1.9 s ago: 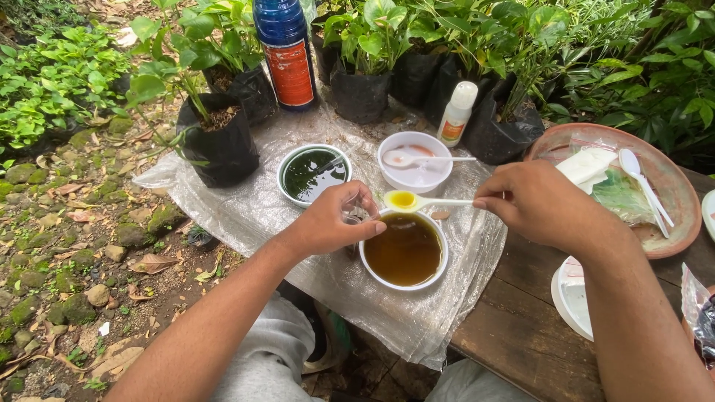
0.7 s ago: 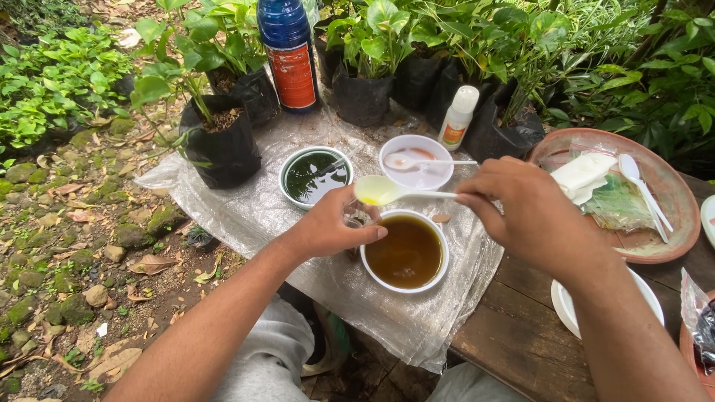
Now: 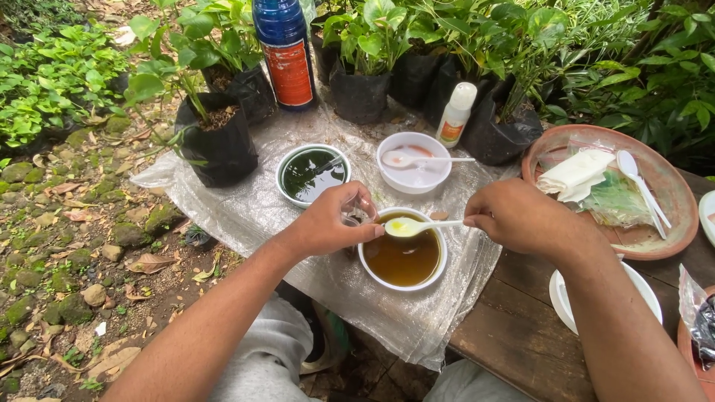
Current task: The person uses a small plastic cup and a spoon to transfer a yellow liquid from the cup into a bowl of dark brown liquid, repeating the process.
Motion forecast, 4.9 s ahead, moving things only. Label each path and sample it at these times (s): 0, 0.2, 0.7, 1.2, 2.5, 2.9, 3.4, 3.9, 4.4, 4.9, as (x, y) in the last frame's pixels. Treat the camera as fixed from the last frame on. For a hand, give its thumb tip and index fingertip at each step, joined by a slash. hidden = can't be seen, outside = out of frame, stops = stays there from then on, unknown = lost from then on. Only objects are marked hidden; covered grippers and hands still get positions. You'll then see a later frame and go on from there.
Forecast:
white plastic spoon: (425, 226) (422, 223) (422, 223) (423, 205) (433, 193) (427, 232) (419, 225) (420, 224) (424, 225) (424, 194)
left hand: (382, 230)/(369, 213) (382, 231)/(369, 214) (383, 232)/(370, 215) (384, 230)/(371, 215) (377, 219)/(367, 212) (374, 216)/(365, 212) (380, 222)/(369, 213) (383, 225)/(370, 214) stops
right hand: (467, 220)/(468, 222) (466, 218)/(469, 221) (465, 215)/(467, 219) (473, 204)/(478, 212) (490, 191)/(487, 192) (470, 223)/(479, 234) (464, 225)/(468, 228) (464, 224)/(467, 226) (471, 221)/(475, 228) (478, 203)/(477, 207)

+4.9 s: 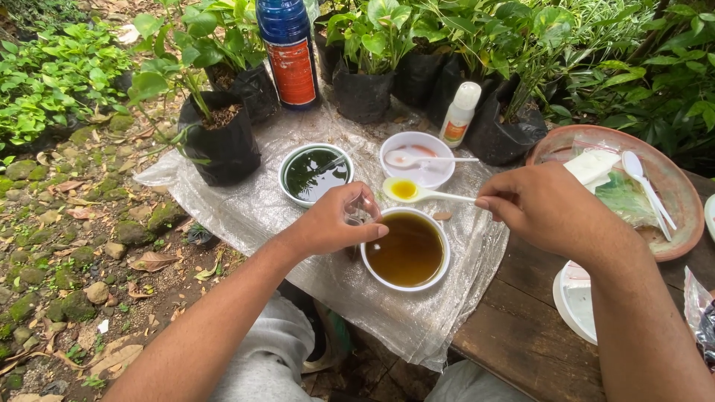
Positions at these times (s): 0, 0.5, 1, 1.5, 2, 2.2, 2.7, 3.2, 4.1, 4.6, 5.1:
white plastic spoon: (428, 194) (395, 200) (392, 201) (426, 196) (421, 230) (421, 229) (421, 225) (421, 225) (412, 189) (393, 201) (404, 194)
right hand: (483, 203)/(481, 207) (447, 213)/(446, 215) (443, 216)/(448, 215) (481, 203)/(489, 216) (469, 224)/(468, 227) (468, 224)/(467, 226) (465, 223)/(467, 227) (468, 221)/(469, 226) (465, 199)/(462, 204) (446, 213)/(445, 211) (457, 207)/(452, 204)

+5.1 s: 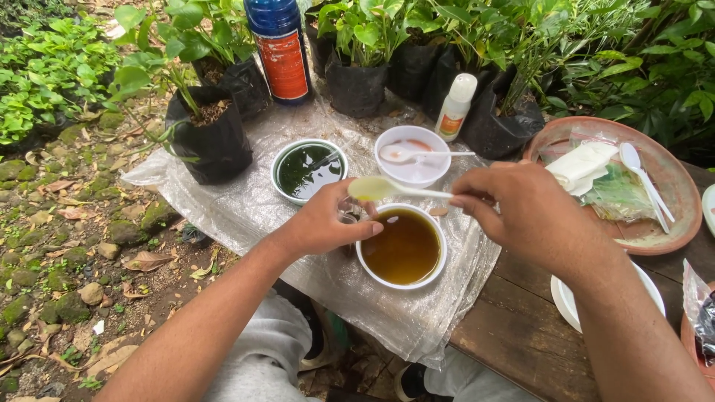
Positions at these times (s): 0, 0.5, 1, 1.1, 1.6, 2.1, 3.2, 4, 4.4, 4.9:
white plastic spoon: (399, 190) (427, 227) (420, 227) (420, 224) (420, 223) (424, 205) (389, 204) (421, 228) (420, 223) (423, 219)
left hand: (382, 225)/(380, 207) (383, 224)/(371, 212) (382, 227)/(369, 212) (382, 227)/(369, 211) (383, 228)/(369, 212) (383, 228)/(370, 213) (384, 228)/(373, 214) (383, 225)/(370, 214) stops
right hand: (452, 202)/(447, 200) (480, 225)/(488, 237) (470, 223)/(468, 228) (469, 223)/(469, 227) (470, 223)/(471, 227) (484, 210)/(486, 225) (443, 217)/(441, 210) (479, 224)/(476, 234) (470, 223)/(472, 228) (473, 222)/(472, 224)

